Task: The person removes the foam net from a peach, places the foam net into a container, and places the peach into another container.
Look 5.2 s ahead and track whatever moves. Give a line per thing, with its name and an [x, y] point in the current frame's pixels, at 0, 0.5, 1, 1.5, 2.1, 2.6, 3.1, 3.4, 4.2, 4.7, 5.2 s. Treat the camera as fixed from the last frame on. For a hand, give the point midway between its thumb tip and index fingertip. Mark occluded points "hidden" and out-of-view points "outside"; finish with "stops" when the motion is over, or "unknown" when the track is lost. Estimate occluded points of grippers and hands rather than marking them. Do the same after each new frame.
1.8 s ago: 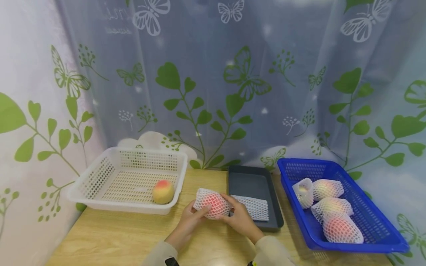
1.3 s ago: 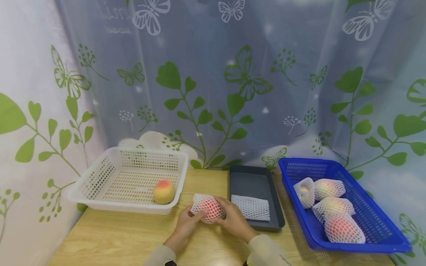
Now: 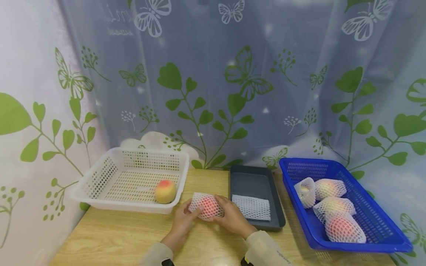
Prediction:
left hand: [198, 199] [198, 197] [202, 193] [192, 186] unknown
right hand: [213, 202] [221, 196] [233, 190] [246, 187] [250, 187] [249, 188] [246, 188] [235, 189] [212, 199] stops

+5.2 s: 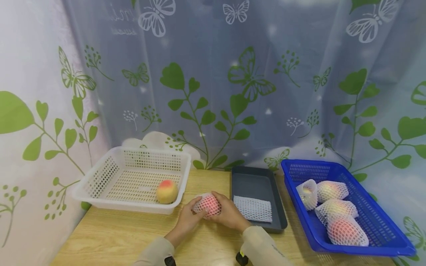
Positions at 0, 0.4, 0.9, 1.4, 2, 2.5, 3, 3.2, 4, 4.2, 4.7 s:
pink-red peach: [210, 205] [213, 201] [219, 198] [225, 198] [230, 199] [229, 201] [226, 200] [222, 200] [220, 198] [220, 196] [212, 190]
white foam net: [208, 205] [212, 200] [218, 198] [224, 197] [229, 199] [231, 201] [228, 200] [226, 200] [225, 198] [226, 196] [239, 189]
left hand: [205, 199] [208, 196] [213, 193] [213, 191] [212, 188] [216, 193] [218, 194] [219, 195] [217, 194] [216, 192] [212, 185]
right hand: [210, 200] [214, 196] [219, 193] [224, 193] [230, 194] [229, 195] [230, 195] [229, 195] [235, 193] [238, 190] [251, 180]

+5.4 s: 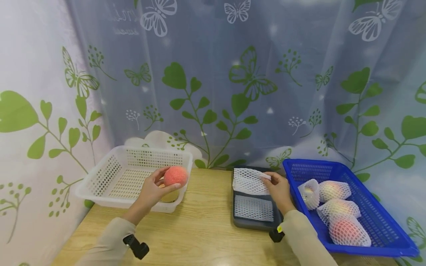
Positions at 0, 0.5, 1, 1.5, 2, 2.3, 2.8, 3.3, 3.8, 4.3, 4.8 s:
pink-red peach: [176, 177] [152, 176] [146, 186] [148, 194] [148, 193] [147, 193] [147, 193] [143, 190] stops
white foam net: [251, 182] [254, 184] [252, 191] [251, 194] [250, 193] [251, 193] [252, 193] [251, 193] [247, 195] [245, 195] [252, 194]
left hand: [178, 174] [155, 171] [151, 181] [151, 188] [152, 188] [152, 187] [151, 186] [148, 184] stops
right hand: [260, 174] [262, 176] [260, 184] [260, 188] [259, 187] [259, 185] [259, 182] [259, 183] [248, 189] [246, 189] [250, 184]

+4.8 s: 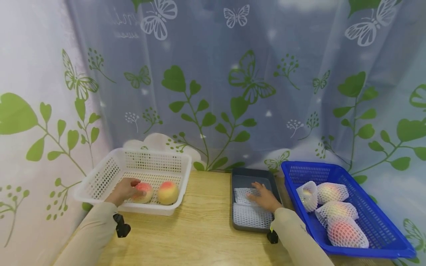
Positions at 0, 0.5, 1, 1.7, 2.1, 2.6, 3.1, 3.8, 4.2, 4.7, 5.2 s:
left hand: [148, 184] [149, 177] [172, 168] [217, 179] [245, 190] [277, 205] [294, 211] [306, 224] stops
right hand: [249, 186] [257, 175] [276, 174] [307, 189] [325, 199] [340, 209] [340, 217] [334, 224] [329, 224] [331, 222] [335, 218]

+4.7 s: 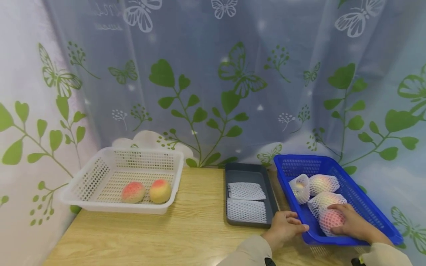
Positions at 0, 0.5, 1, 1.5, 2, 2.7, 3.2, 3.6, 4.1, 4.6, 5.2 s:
pink peach wrapped in white foam net: [332, 222] [336, 219] [344, 213] [339, 205] [315, 201] [269, 199] [246, 198] [227, 200] [210, 201] [203, 204] [203, 203]
left hand: [299, 217] [300, 217] [299, 217] [297, 216] [285, 204] [260, 193] [239, 191] [220, 192] [203, 193] [198, 195] [198, 195]
right hand: [322, 214] [326, 210] [336, 204] [331, 196] [308, 191] [265, 191] [245, 189] [228, 190] [212, 191] [207, 194] [207, 194]

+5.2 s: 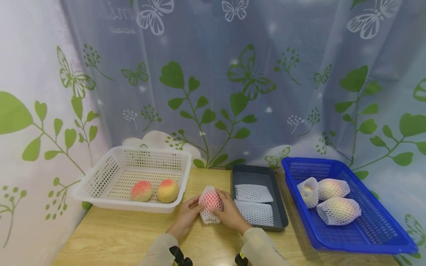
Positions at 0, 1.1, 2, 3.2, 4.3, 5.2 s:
left hand: [205, 195] [206, 181] [184, 173] [180, 175] [209, 184] [207, 190]
right hand: [213, 195] [223, 185] [247, 179] [253, 183] [215, 194] [209, 197]

